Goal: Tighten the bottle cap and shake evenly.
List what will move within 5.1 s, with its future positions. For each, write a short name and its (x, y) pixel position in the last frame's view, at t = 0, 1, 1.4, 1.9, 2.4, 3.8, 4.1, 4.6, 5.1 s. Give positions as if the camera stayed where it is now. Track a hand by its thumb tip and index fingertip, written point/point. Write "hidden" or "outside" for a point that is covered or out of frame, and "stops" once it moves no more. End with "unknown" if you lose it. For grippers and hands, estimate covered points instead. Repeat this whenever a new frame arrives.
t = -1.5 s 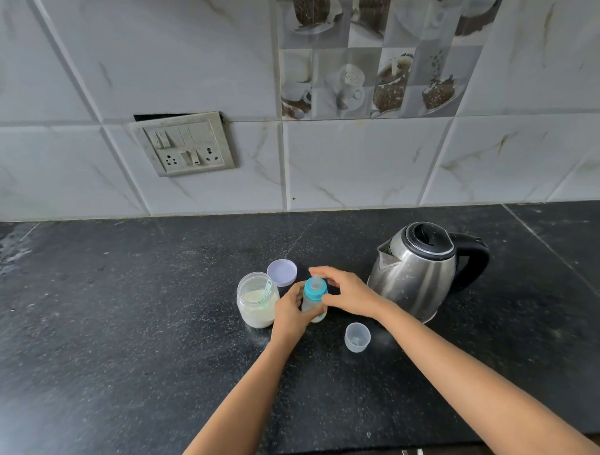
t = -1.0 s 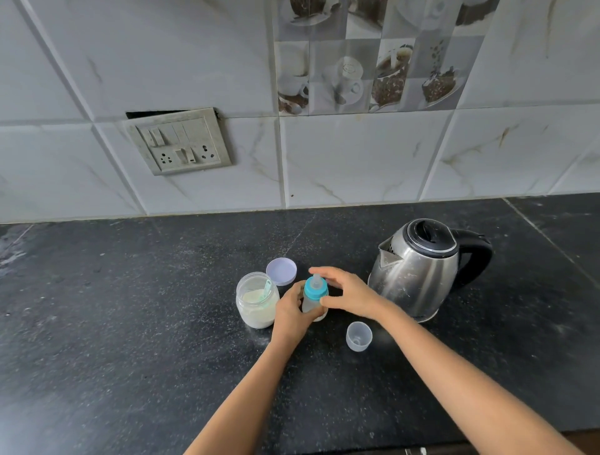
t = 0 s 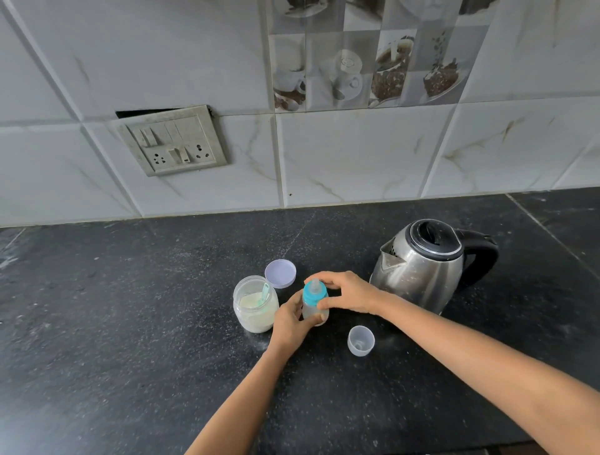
baby bottle: (315, 309) (316, 312) (316, 313) (316, 313) (316, 313) (328, 303) (333, 291) (338, 289) (343, 266)
blue screw ring with nipple: (315, 291) (317, 294) (316, 295) (316, 299) (316, 297) (328, 277) (322, 259) (320, 256) (339, 238)
clear plastic bottle cap: (361, 341) (361, 341) (360, 337) (318, 288) (317, 293) (332, 264) (324, 250) (314, 248) (337, 234)
left hand: (322, 317)/(313, 292) (333, 319)/(314, 294) (326, 318)/(309, 289) (325, 318)/(310, 292) (324, 319)/(313, 295) (300, 342)/(290, 326) stops
right hand: (317, 306)/(307, 281) (336, 328)/(357, 284) (350, 354)/(360, 328) (325, 294)/(309, 272) (319, 302)/(303, 276) (318, 292)/(322, 259) (330, 245)/(301, 262) (329, 253)/(301, 260) (346, 240)/(321, 234)

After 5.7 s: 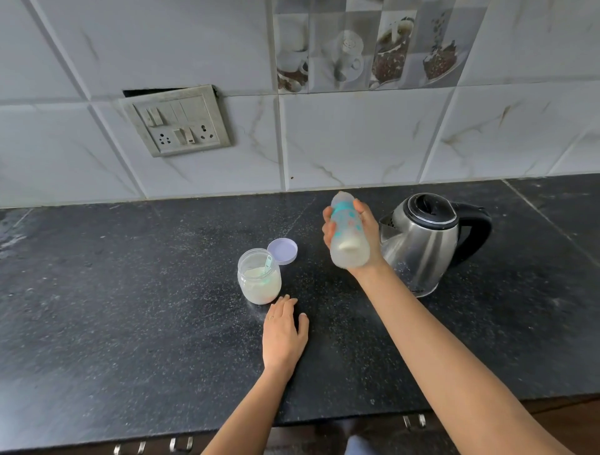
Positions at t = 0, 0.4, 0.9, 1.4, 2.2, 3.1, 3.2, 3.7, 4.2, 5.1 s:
baby bottle: (349, 238) (350, 243) (353, 244) (353, 247) (354, 257) (349, 249) (350, 259) (347, 237) (345, 275) (345, 252)
blue screw ring with nipple: (344, 209) (351, 216) (348, 213) (348, 214) (345, 224) (342, 215) (340, 224) (350, 203) (329, 245) (332, 221)
clear plastic bottle cap: (342, 199) (352, 207) (347, 202) (347, 202) (341, 210) (339, 201) (336, 209) (351, 193) (322, 228) (327, 206)
right hand: (348, 202)/(325, 207) (355, 206)/(337, 215) (350, 204)/(331, 207) (349, 203)/(333, 210) (346, 214)/(327, 208) (344, 209)/(322, 213) (340, 216)/(318, 215) (346, 196)/(332, 199) (325, 233)/(309, 222) (342, 208)/(311, 215)

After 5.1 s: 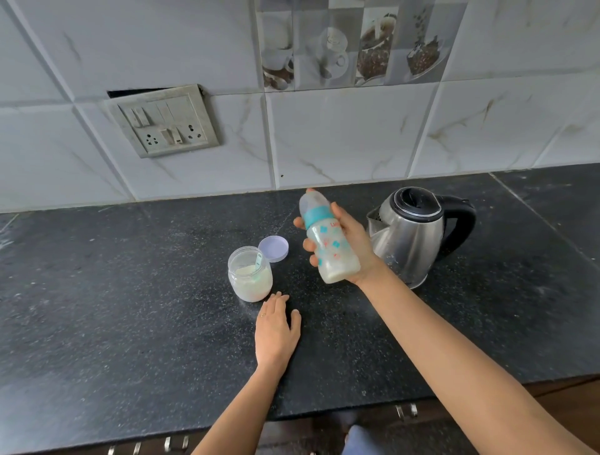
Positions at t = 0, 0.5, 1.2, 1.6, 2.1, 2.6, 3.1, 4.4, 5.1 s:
baby bottle: (332, 247) (334, 229) (334, 234) (336, 237) (339, 227) (343, 226) (337, 237) (340, 240) (343, 223)
blue screw ring with nipple: (319, 216) (329, 196) (324, 200) (327, 203) (334, 192) (339, 191) (327, 200) (329, 204) (339, 188)
clear plastic bottle cap: (313, 202) (328, 186) (320, 188) (323, 188) (332, 179) (337, 177) (322, 185) (323, 186) (338, 175)
right hand: (328, 203)/(298, 211) (337, 192)/(311, 200) (331, 192)/(305, 200) (330, 194)/(304, 203) (340, 189)/(314, 192) (341, 188)/(316, 192) (335, 190)/(309, 199) (334, 190)/(307, 196) (346, 183)/(316, 191)

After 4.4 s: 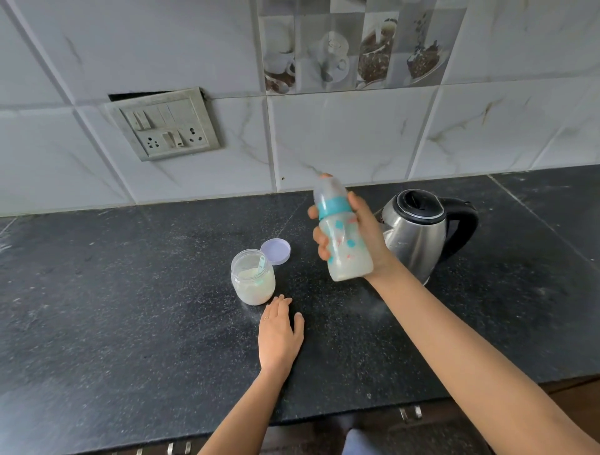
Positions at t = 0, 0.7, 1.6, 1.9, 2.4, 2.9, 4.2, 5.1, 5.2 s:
baby bottle: (345, 243) (348, 226) (347, 223) (341, 227) (340, 230) (345, 218) (343, 229) (345, 225) (346, 241)
blue screw ring with nipple: (334, 206) (344, 190) (337, 187) (332, 190) (330, 194) (342, 184) (333, 192) (340, 189) (335, 202)
clear plastic bottle cap: (328, 189) (343, 177) (332, 169) (328, 173) (326, 179) (342, 172) (329, 177) (338, 174) (330, 183)
right hand: (340, 193)/(311, 198) (351, 186)/(321, 194) (342, 175)/(308, 185) (338, 179)/(306, 185) (336, 185)/(307, 195) (347, 179)/(316, 185) (336, 185)/(310, 190) (342, 186)/(316, 186) (335, 189)/(309, 183)

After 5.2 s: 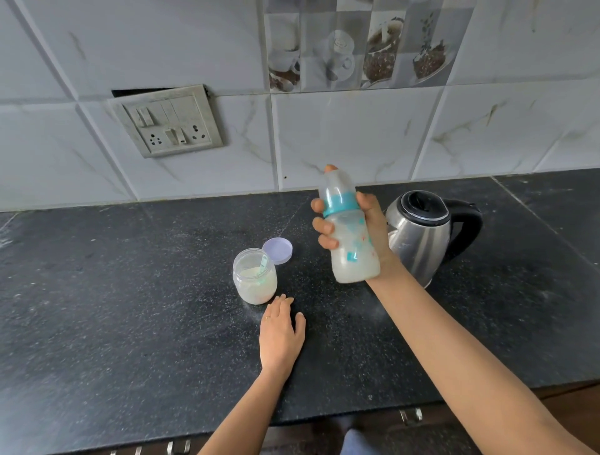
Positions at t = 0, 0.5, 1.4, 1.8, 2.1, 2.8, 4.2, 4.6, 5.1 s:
baby bottle: (351, 242) (352, 224) (344, 229) (348, 211) (344, 215) (351, 217) (341, 247) (336, 238) (352, 252)
blue screw ring with nipple: (340, 203) (348, 190) (342, 195) (351, 189) (346, 191) (349, 186) (326, 214) (331, 209) (341, 217)
clear plastic bottle cap: (336, 183) (347, 178) (342, 183) (352, 184) (347, 183) (348, 177) (321, 200) (329, 199) (336, 199)
right hand: (341, 189)/(314, 183) (349, 188)/(325, 190) (355, 185)/(323, 195) (356, 177)/(335, 187) (350, 179)/(327, 187) (353, 181)/(325, 187) (327, 200)/(301, 211) (337, 196)/(311, 207) (339, 199)/(317, 192)

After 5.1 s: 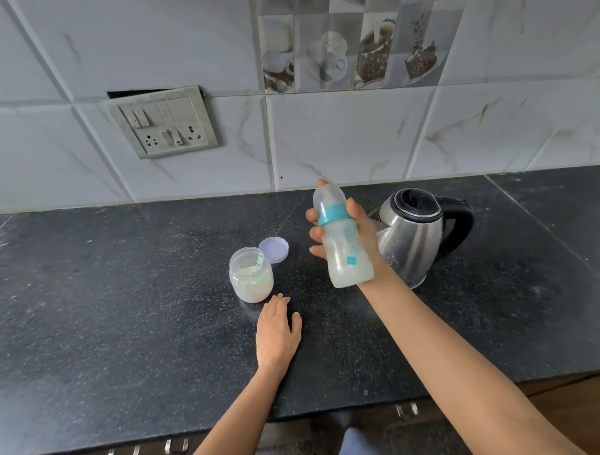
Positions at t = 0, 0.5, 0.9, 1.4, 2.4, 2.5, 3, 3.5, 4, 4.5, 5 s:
baby bottle: (345, 249) (342, 221) (345, 252) (342, 223) (331, 238) (327, 240) (332, 229) (333, 230) (342, 244) (333, 232) (340, 229)
blue screw ring with nipple: (334, 214) (345, 192) (330, 219) (345, 200) (319, 203) (314, 204) (325, 193) (328, 196) (328, 209) (328, 196) (341, 194)
clear plastic bottle cap: (329, 196) (346, 185) (324, 204) (345, 195) (315, 192) (309, 189) (322, 181) (326, 186) (321, 190) (326, 183) (341, 181)
left hand: (294, 312)/(287, 298) (294, 313)/(286, 300) (294, 312)/(287, 298) (294, 313)/(287, 299) (302, 309)/(291, 286) stops
right hand: (332, 196)/(311, 190) (347, 180)/(328, 194) (331, 204)/(307, 206) (349, 188)/(326, 195) (323, 194)/(299, 204) (318, 191)/(293, 198) (327, 185)/(302, 192) (336, 187)/(311, 194) (326, 189)/(297, 182) (332, 188)/(306, 195) (346, 183)/(321, 192)

